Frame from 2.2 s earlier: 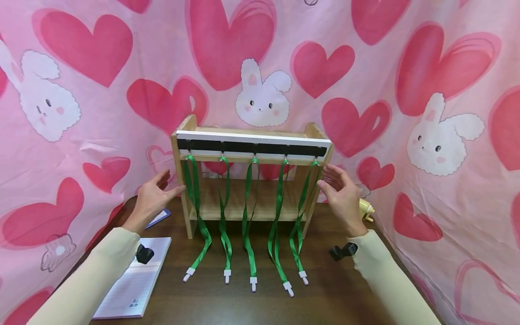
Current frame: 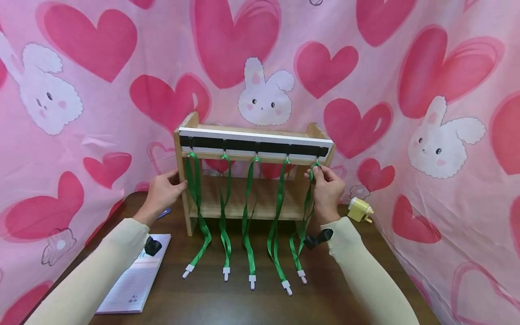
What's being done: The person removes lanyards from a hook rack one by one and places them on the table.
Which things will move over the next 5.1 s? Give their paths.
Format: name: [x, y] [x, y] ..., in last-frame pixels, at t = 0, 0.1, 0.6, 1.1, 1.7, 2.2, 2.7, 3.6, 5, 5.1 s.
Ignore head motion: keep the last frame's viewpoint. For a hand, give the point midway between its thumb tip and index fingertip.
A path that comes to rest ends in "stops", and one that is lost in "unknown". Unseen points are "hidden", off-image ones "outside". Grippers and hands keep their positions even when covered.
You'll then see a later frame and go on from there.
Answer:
green lanyard with white clip: [306, 211] [304, 210] [305, 210] [306, 211] [319, 212] [325, 225] [322, 245] [310, 249] [310, 244] [311, 244]
right hand: [315, 164] [316, 165] [319, 165] [324, 166] [343, 173] [346, 189] [339, 216] [311, 242] [318, 239] [319, 238]

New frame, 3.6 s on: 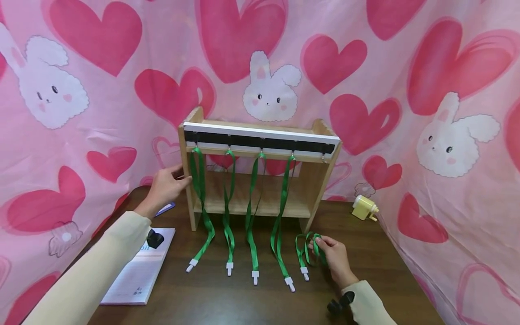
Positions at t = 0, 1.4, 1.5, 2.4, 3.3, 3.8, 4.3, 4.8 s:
right hand: [315, 240] [323, 237] [323, 236] [332, 218] [341, 172] [318, 160] [302, 160] [293, 159]

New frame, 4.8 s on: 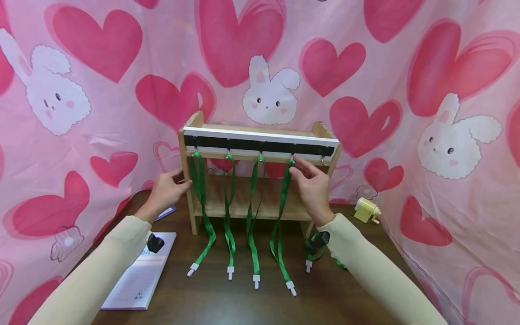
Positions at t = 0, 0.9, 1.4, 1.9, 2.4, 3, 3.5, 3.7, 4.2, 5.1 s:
green lanyard with white clip: [279, 220] [283, 221] [288, 222] [289, 221] [289, 221] [292, 223] [298, 233] [296, 242] [288, 252] [285, 261]
right hand: [292, 162] [286, 162] [287, 165] [288, 165] [289, 164] [295, 176] [299, 195] [297, 205] [282, 230] [279, 240]

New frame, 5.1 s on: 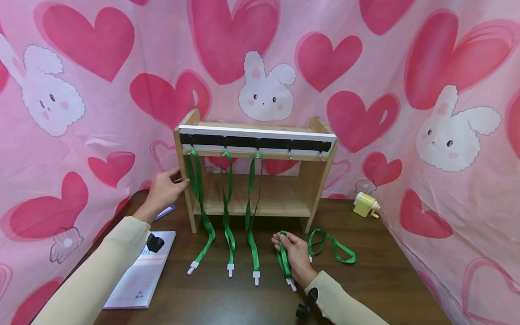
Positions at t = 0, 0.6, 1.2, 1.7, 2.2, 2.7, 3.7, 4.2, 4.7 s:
right hand: [278, 237] [279, 240] [280, 240] [283, 237] [293, 219] [313, 181] [274, 148] [260, 158] [250, 160]

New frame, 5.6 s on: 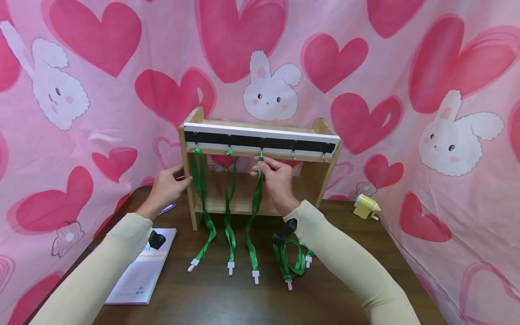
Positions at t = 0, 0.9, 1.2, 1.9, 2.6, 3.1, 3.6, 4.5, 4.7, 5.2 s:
green lanyard with white clip: [253, 217] [253, 218] [252, 218] [264, 223] [263, 241] [255, 257] stops
right hand: [256, 158] [253, 163] [255, 165] [269, 185] [262, 220] [251, 240] stops

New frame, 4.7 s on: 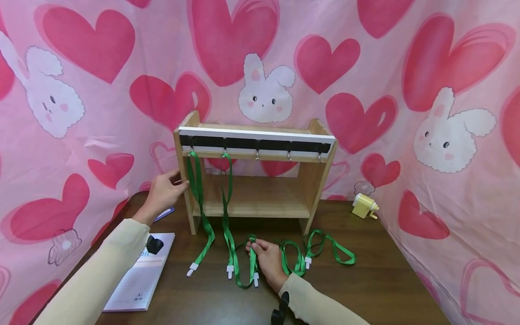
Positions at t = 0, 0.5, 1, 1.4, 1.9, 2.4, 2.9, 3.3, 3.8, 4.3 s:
right hand: [250, 245] [251, 243] [254, 240] [259, 230] [273, 203] [281, 169] [258, 148] [237, 149] [224, 160] [216, 161]

